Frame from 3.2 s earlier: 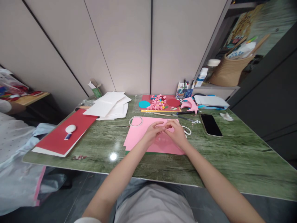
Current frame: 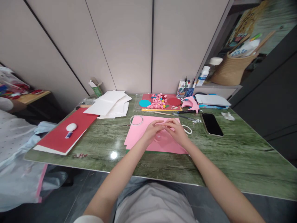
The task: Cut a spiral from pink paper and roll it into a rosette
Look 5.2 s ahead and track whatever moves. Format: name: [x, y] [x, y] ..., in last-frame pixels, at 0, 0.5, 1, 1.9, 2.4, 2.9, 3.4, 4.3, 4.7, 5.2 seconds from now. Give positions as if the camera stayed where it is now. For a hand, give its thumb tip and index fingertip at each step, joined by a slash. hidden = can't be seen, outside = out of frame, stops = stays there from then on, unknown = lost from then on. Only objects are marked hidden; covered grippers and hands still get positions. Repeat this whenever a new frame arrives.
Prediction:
right hand: [166, 127]/[161, 125] [166, 128]/[165, 128] [166, 128]/[166, 128] [166, 128]/[167, 128] [165, 129]/[166, 127] [166, 128]/[163, 126] [165, 129]/[167, 129] [166, 127]/[161, 126] [166, 128]/[165, 127] [166, 128]/[167, 128]

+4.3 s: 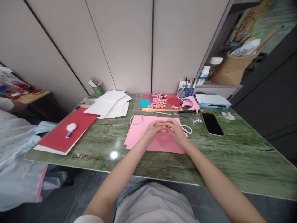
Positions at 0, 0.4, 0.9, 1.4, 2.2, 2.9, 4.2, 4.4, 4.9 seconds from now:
right hand: [166, 127]/[161, 125] [166, 128]/[165, 127] [166, 128]/[167, 128] [165, 128]/[161, 126] [166, 128]/[167, 128] [165, 129]/[161, 126] [166, 128]/[162, 125] [166, 128]/[161, 126] [166, 128]/[165, 128]

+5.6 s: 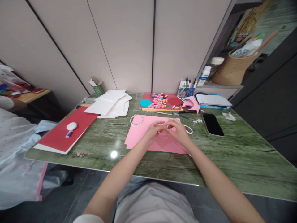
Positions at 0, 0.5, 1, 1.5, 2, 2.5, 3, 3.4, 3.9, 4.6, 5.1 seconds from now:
left hand: [165, 128]/[165, 123] [166, 128]/[166, 123] [168, 129]/[167, 124] [166, 127]/[165, 123] [168, 129]/[167, 123] [166, 128]/[165, 123] [166, 126]/[164, 122] [167, 128]/[166, 123] [167, 128]/[166, 123] [167, 128]/[166, 123] [170, 130]/[170, 125]
right hand: [165, 128]/[164, 126] [166, 128]/[163, 127] [167, 129]/[168, 129] [166, 128]/[163, 127] [167, 128]/[166, 128] [167, 128]/[166, 127] [166, 127]/[162, 126] [167, 128]/[167, 128] [167, 129]/[167, 128] [166, 128]/[164, 127] [167, 130]/[169, 130]

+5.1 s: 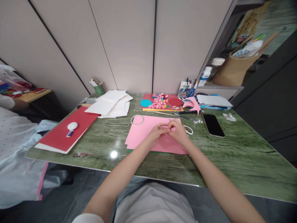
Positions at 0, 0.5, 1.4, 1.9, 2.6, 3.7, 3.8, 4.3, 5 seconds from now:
right hand: [167, 130]/[169, 130] [167, 129]/[166, 127] [167, 129]/[163, 126] [167, 129]/[168, 129] [167, 130]/[163, 128] [167, 130]/[168, 129] [167, 129]/[167, 128] [167, 129]/[163, 128] [167, 129]/[167, 127]

